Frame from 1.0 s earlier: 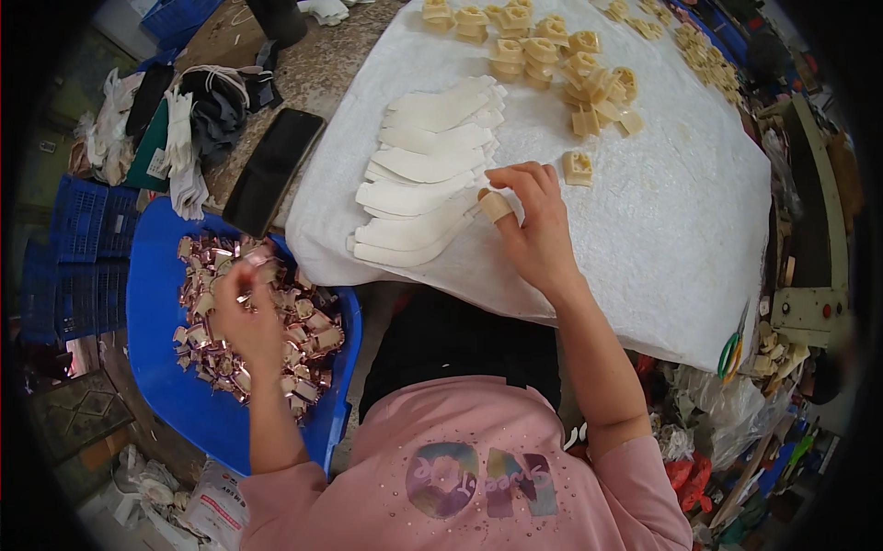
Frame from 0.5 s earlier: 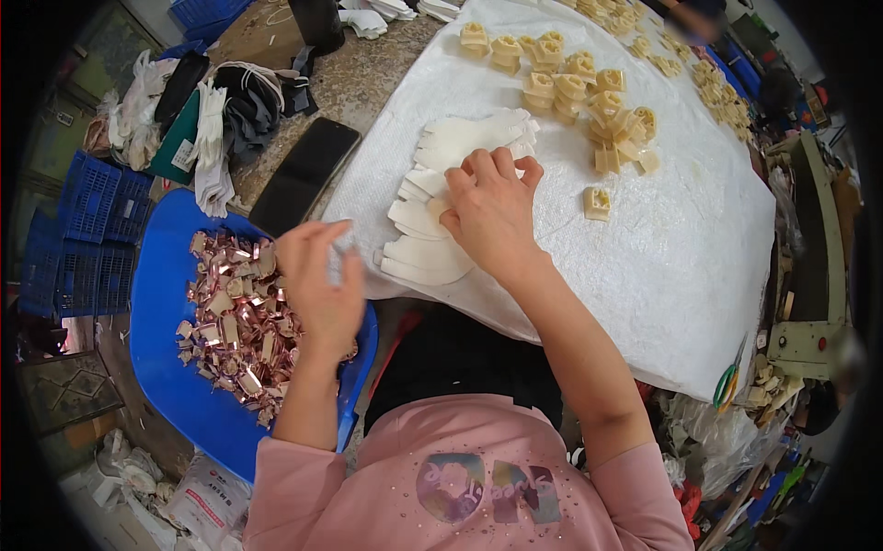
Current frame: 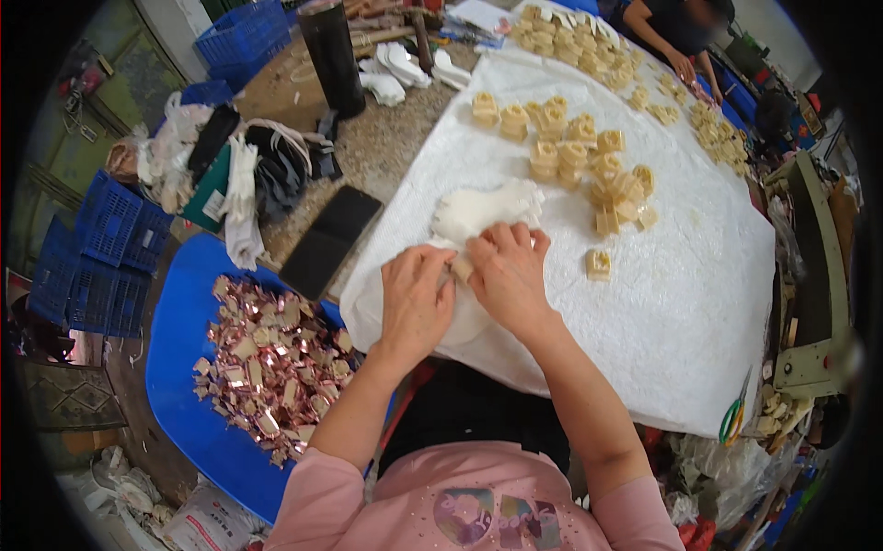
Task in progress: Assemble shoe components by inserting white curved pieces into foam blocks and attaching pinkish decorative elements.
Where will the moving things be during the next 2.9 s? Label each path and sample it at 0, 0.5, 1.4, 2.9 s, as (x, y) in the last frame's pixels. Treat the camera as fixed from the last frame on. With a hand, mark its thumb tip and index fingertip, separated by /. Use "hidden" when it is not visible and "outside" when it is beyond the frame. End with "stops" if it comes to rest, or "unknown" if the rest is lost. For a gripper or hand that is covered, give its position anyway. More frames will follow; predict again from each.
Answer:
white curved piece with shiny pink face: hidden (465, 230) (577, 266) (533, 327)
beige heel block: (597, 264) (597, 264) hidden (607, 326)
left hand: (443, 283)/(449, 254) (455, 276)/(461, 238) (460, 289)/(473, 251) (516, 318)/(536, 308)
right hand: (478, 266)/(479, 257) (485, 264)/(480, 254) (589, 276)/(587, 278) (612, 344)/(618, 313)

